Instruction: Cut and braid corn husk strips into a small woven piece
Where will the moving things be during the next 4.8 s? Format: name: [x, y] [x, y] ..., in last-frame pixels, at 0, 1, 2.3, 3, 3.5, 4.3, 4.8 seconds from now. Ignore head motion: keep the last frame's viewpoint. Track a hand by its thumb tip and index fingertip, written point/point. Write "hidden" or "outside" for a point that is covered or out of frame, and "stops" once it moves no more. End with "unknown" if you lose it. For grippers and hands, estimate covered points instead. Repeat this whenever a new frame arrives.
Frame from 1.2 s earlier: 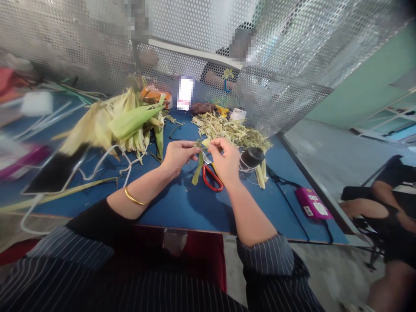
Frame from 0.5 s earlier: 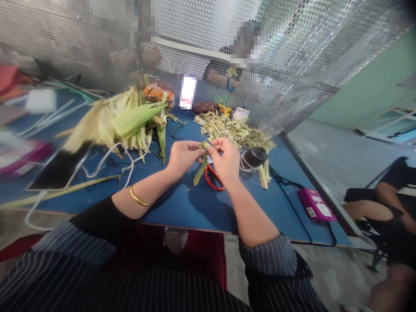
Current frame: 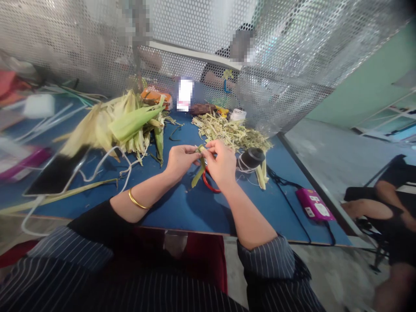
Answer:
green corn husk strip piece: [202, 162] [209, 173] [210, 187] [198, 151] [198, 160] [194, 150] [193, 148]
left hand: [204, 154]/[203, 152] [206, 168]/[210, 168] [217, 183]/[212, 186] [208, 152]/[206, 156] [211, 159]/[207, 164] [200, 144]/[200, 146] [198, 143]/[199, 144]
right hand: [205, 150]/[206, 149] [209, 150]/[209, 152] [220, 136]/[215, 144] [224, 136]/[220, 151] [215, 142]/[217, 151] [196, 155]/[199, 163] [207, 146]/[209, 145]

